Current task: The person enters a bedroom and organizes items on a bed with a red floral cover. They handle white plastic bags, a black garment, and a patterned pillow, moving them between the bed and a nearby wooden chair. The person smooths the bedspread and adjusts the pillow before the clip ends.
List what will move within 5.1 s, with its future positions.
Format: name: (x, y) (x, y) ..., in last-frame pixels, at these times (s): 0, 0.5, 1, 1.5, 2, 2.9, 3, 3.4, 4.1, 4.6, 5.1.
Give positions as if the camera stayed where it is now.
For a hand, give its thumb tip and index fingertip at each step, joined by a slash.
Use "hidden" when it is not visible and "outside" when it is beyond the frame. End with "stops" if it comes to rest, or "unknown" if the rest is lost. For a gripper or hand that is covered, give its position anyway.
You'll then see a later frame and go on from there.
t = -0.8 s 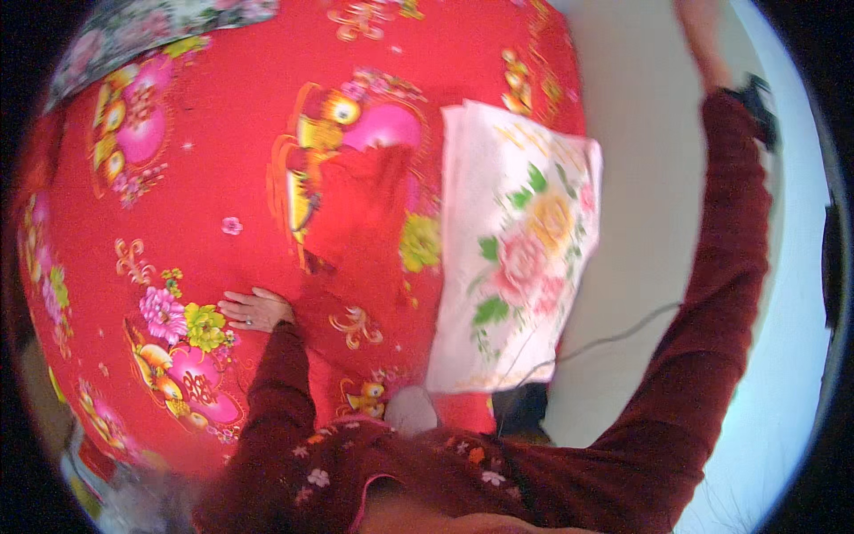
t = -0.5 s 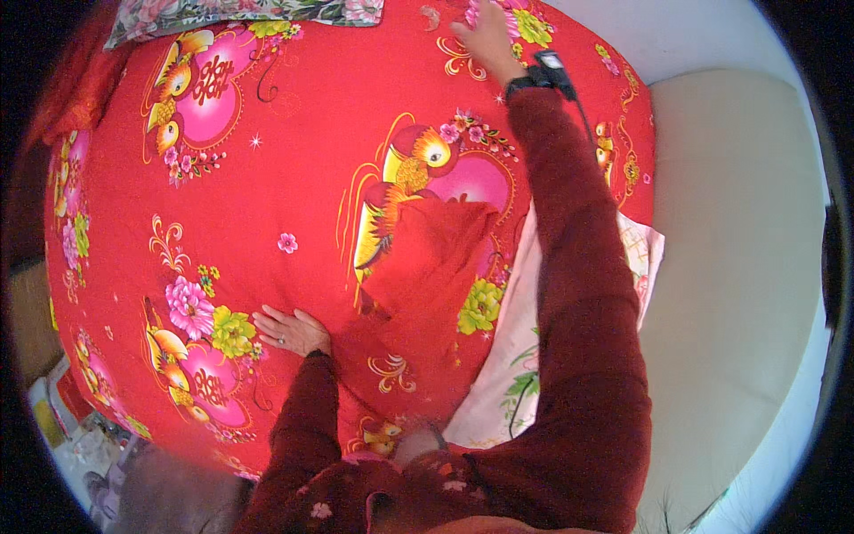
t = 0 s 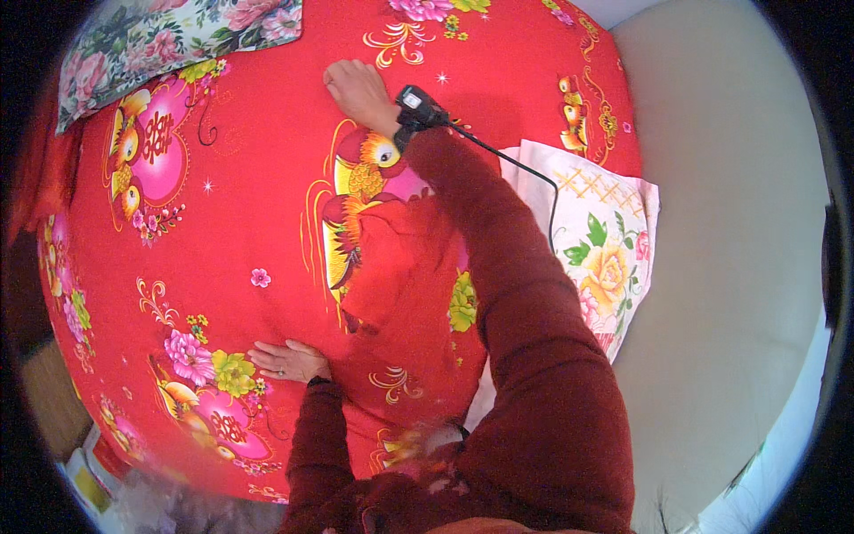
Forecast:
red cloth: (400, 267) (400, 267) (400, 267) (405, 255) (428, 385) outside stops
left hand: (287, 341)/(259, 345) (282, 339)/(254, 343) (282, 336)/(253, 341) (288, 324)/(257, 329) (343, 474)/(343, 459) outside outside outside outside outside (130, 533)/(131, 532)
right hand: (356, 74)/(355, 69) (540, 93)/(540, 80) (538, 94)/(530, 81) (404, 299)/(422, 281) (423, 405)/(429, 401) outside outside outside outside outside (126, 518)/(126, 517)

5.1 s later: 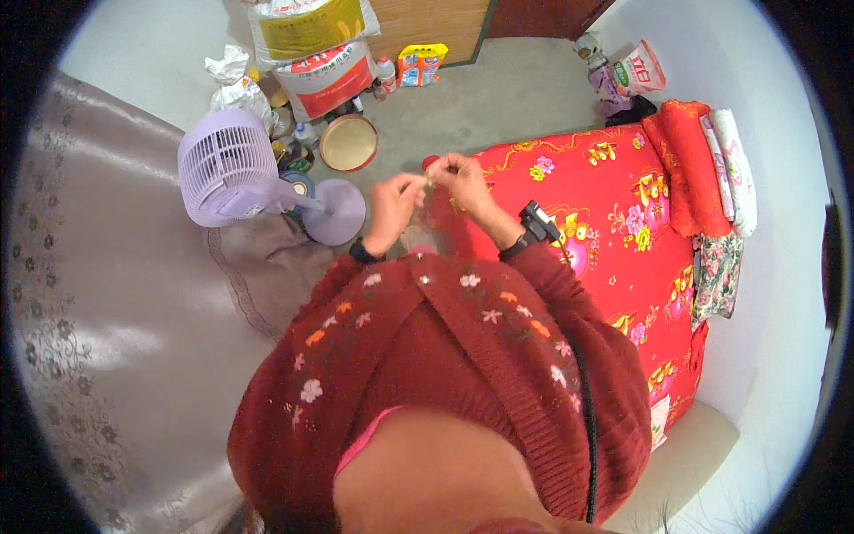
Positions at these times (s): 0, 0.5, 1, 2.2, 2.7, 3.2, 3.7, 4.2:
left hand: (424, 183)/(422, 185) (451, 62)/(447, 70) (477, 19)/(477, 24) (493, 17)/(487, 20) (597, 26)/(593, 27) (724, 95)/(721, 97) (730, 163)/(733, 166) (730, 164)/(729, 167)
right hand: (431, 175)/(431, 175) (450, 81)/(449, 83) (477, 33)/(476, 40) (605, 67)/(599, 67) (663, 106)/(658, 105) (715, 168)/(701, 176) (719, 181)/(714, 180) (726, 167)/(720, 180)

